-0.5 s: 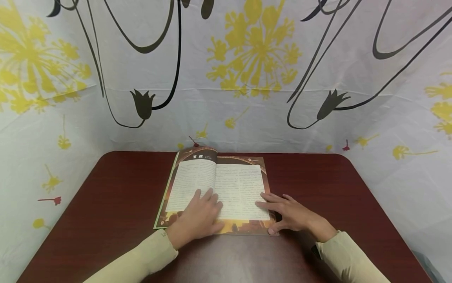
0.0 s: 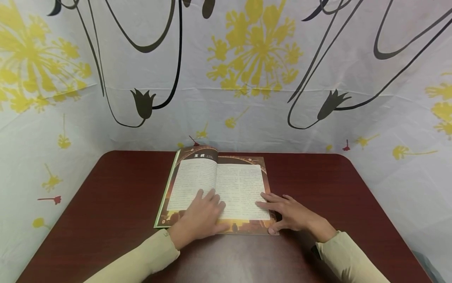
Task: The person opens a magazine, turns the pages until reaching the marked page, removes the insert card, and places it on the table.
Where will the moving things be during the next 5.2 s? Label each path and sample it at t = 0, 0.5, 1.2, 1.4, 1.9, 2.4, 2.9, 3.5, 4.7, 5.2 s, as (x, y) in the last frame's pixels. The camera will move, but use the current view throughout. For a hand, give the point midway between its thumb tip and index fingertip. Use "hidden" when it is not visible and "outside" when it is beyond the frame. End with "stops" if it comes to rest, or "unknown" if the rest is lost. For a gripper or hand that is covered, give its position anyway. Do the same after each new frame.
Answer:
left hand: (227, 219) (230, 224) (231, 218) (231, 215) (235, 203) (235, 197) (235, 196) (231, 194) (227, 206) (223, 210)
right hand: (268, 217) (266, 216) (265, 214) (268, 212) (275, 192) (267, 205) (265, 212) (265, 216) stops

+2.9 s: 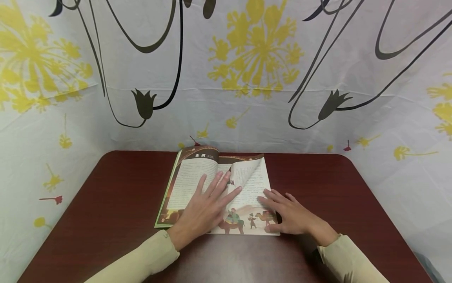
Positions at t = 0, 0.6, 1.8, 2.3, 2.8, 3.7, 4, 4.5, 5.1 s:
left hand: (235, 196) (232, 194) (228, 206) (224, 210) (222, 211) (222, 213) (223, 211) (238, 215) (239, 216)

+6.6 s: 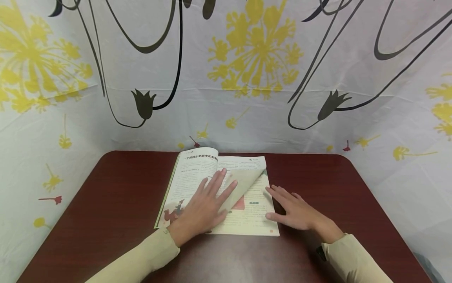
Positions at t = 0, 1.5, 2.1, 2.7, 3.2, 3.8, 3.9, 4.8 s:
pink insert card: (238, 203) (238, 203) (238, 203) (238, 203) (238, 203) (238, 203) (238, 203) (233, 192)
left hand: (235, 195) (226, 200) (224, 199) (220, 201) unknown
right hand: (271, 200) (266, 213) unknown

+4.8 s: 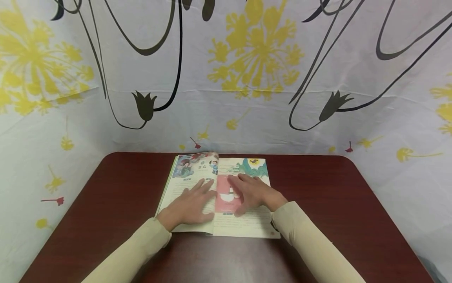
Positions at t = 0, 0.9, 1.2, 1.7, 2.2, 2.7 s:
pink insert card: (230, 194) (263, 189) (279, 191) (292, 195) stops
right hand: (235, 195) (271, 190) (287, 192) (301, 198) (300, 202) (301, 202)

